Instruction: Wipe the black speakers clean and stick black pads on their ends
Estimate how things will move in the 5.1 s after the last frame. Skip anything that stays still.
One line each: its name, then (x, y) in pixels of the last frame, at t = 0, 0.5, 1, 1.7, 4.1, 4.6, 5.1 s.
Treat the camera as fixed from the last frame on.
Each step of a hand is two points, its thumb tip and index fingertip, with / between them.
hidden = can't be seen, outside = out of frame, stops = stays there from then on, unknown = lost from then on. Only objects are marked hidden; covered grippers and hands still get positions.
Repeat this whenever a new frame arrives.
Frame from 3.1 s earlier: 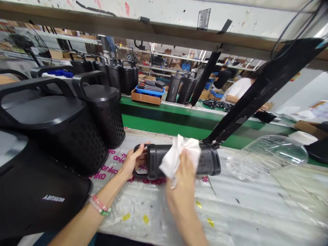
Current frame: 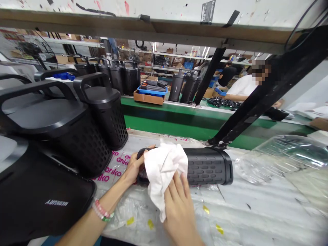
black speaker with handle: (191, 167) (185, 167) (187, 167) (184, 170) (185, 169) (187, 169) (189, 173)
white cloth: (165, 169) (197, 164) (241, 197) (234, 158) (248, 172) (245, 171) (247, 176)
left hand: (151, 149)/(156, 147) (149, 148)/(155, 146) (149, 146)/(154, 145) (147, 150)/(153, 147) (150, 151)/(154, 146) (148, 150)/(155, 147) (155, 164)/(156, 149)
right hand: (173, 190)/(163, 168) (185, 188)/(191, 162) (248, 181)/(243, 179) (225, 156)/(217, 149) (231, 164)/(228, 158) (228, 167)/(228, 162) (235, 170)/(232, 164)

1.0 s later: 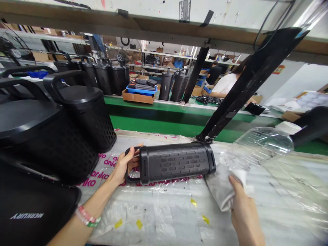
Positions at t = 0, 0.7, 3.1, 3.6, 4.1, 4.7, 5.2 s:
black speaker with handle: (175, 163) (172, 167) (173, 166) (175, 166) (177, 169) (179, 170) (182, 192)
white cloth: (225, 187) (217, 151) (229, 163) (227, 163) (229, 168) (233, 164) (234, 166)
left hand: (137, 146)/(143, 144) (134, 150)/(142, 146) (137, 151)/(143, 146) (135, 150)/(144, 146) (143, 164)/(145, 148) (137, 163)/(145, 149) (129, 164)/(130, 152)
right hand: (231, 172)/(227, 171) (209, 150)/(203, 144) (215, 158)/(213, 152) (212, 160)/(214, 156) (219, 163)/(217, 158) (224, 161)/(219, 156) unknown

